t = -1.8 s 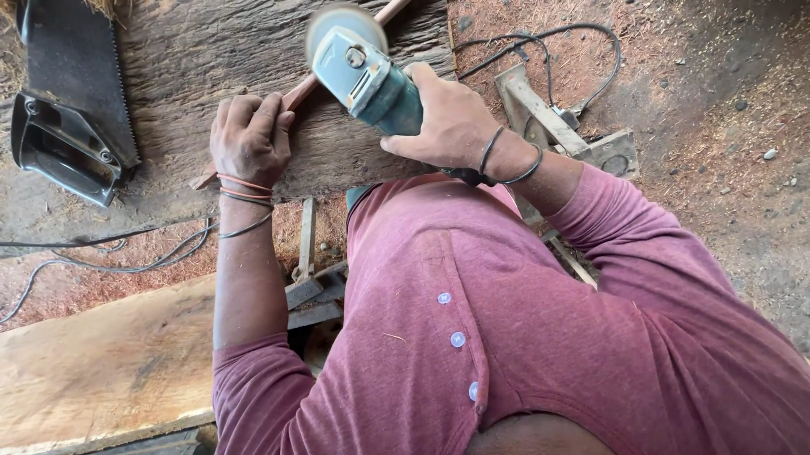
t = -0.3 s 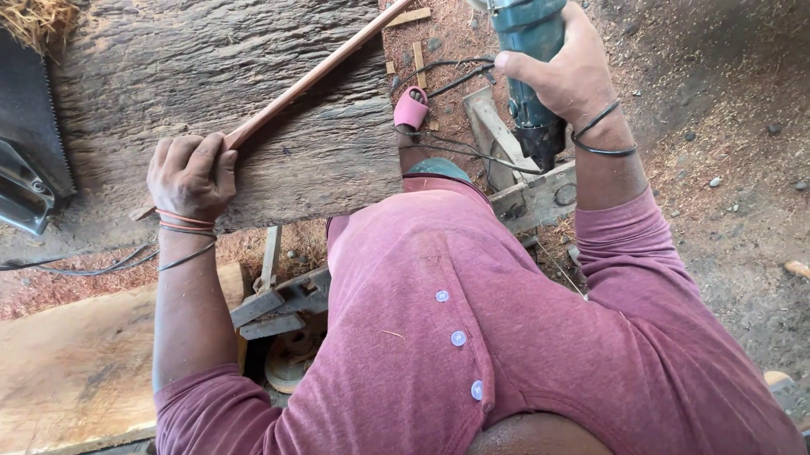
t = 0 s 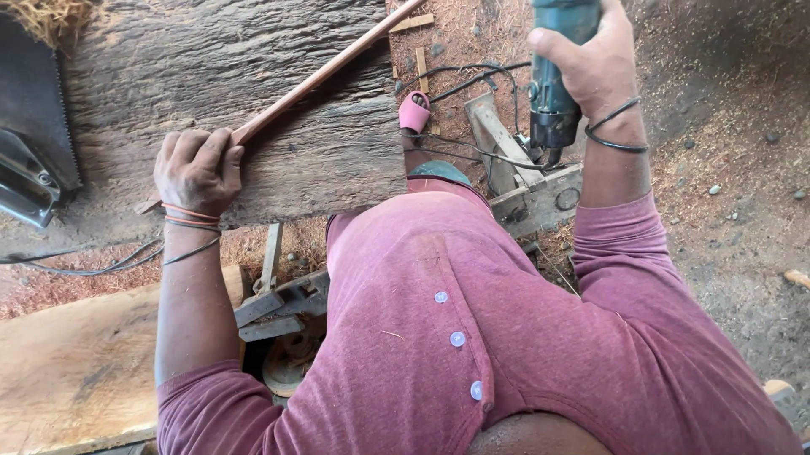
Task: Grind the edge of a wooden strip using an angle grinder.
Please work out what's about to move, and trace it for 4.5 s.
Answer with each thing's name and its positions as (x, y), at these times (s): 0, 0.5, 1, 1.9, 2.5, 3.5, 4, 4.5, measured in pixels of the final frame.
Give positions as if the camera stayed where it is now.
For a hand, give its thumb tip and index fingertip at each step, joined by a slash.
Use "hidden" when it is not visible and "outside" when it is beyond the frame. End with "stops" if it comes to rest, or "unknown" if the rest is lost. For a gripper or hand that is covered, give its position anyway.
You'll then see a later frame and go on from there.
teal angle grinder: (563, 32) (385, 85) (317, 118) (477, 61) (559, 28) (327, 111) (403, 76) (514, 35)
thin reddish wooden strip: (305, 86) (266, 98) (245, 111) (292, 87) (304, 87) (254, 104) (290, 80) (318, 69)
left hand: (240, 145)/(229, 138) (234, 136)/(220, 126) (230, 135)/(217, 122) (236, 140)/(228, 129) (243, 143)/(235, 134) (238, 131)/(224, 116) (236, 133)/(224, 119) (240, 137)/(229, 125)
right hand: (540, 42)/outside (382, 133)/(401, 71) (326, 169)/(345, 103) (451, 94)/(476, 39) (531, 50)/outside (337, 161)/(356, 96) (390, 126)/(418, 67) (489, 65)/(520, 12)

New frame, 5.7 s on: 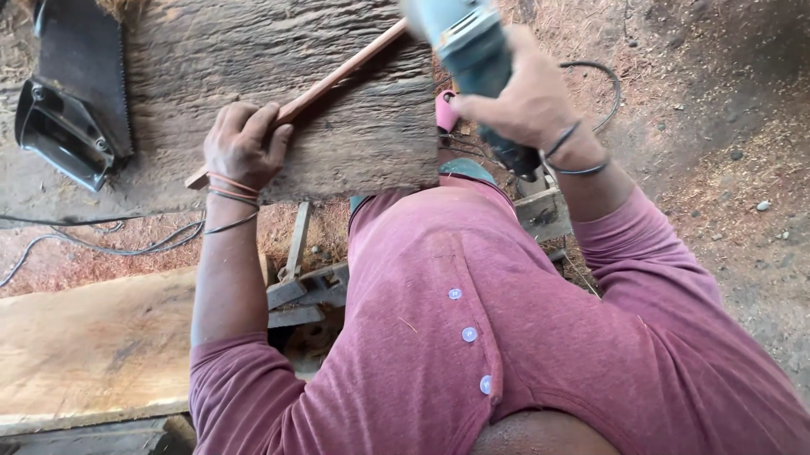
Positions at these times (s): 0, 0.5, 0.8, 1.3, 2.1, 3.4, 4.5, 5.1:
teal angle grinder: (475, 57) (381, 110) (427, 91) (549, 45) (571, 39) (552, 42) (535, 40) (586, 26)
thin reddish wooden strip: (329, 81) (310, 94) (341, 76) (365, 64) (356, 70) (360, 70) stops
right hand: (460, 105)/(489, 46) (385, 159)/(406, 102) (421, 139)/(450, 85) (525, 77)/(554, 27) (539, 68)/(576, 17) (526, 74)/(554, 24) (512, 81)/(541, 34) (555, 54)/(591, 6)

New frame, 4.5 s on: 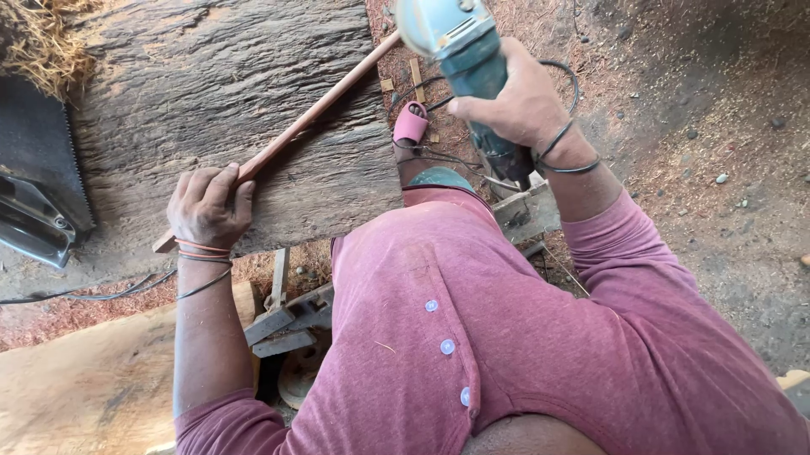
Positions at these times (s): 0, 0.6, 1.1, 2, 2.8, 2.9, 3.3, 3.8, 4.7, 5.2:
teal angle grinder: (472, 66) (518, 46) (432, 90) (560, 34) (342, 148) (346, 145) (385, 115) (480, 62) (425, 99) (341, 150)
thin reddish wooden strip: (309, 116) (311, 112) (307, 114) (314, 106) (268, 137) (272, 132) (293, 117) (313, 106) (295, 120) (270, 140)
right hand: (456, 109)/(478, 58) (492, 78)/(520, 25) (423, 136)/(446, 82) (530, 50)/(557, 9) (351, 195)/(366, 130) (354, 191)/(371, 128) (384, 164)/(410, 107) (459, 100)/(483, 51) (413, 140)/(437, 86) (351, 195)/(364, 135)

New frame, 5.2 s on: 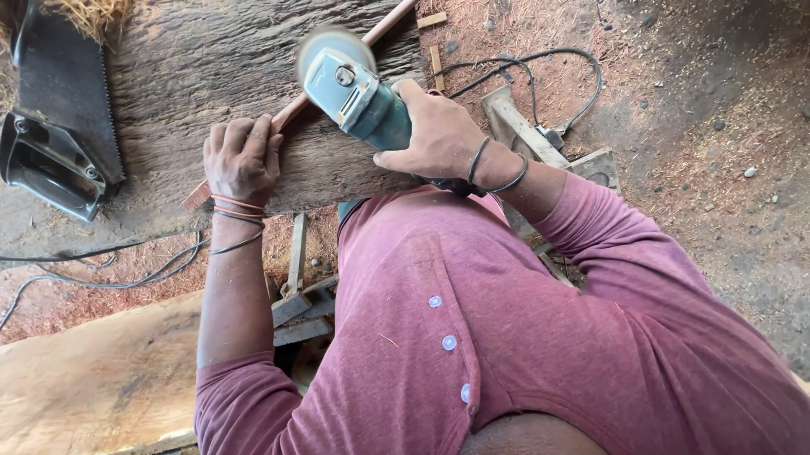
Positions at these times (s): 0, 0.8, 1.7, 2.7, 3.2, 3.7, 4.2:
teal angle grinder: (373, 111) (491, 46) (487, 44) (418, 68) (521, 23) (522, 29) (407, 79)
thin reddish wooden strip: (300, 102) (341, 71) (319, 82) (322, 72) (334, 65) (330, 67) (321, 71)
left hand: (281, 135)/(269, 117) (279, 138)/(268, 119) (267, 134)/(258, 120) stops
right hand: (381, 158)/(397, 98) (474, 85)/(502, 34) (466, 80)/(492, 26) (411, 119)/(439, 66) (496, 58)/(520, 10) (493, 58)/(524, 5) (408, 127)/(433, 75)

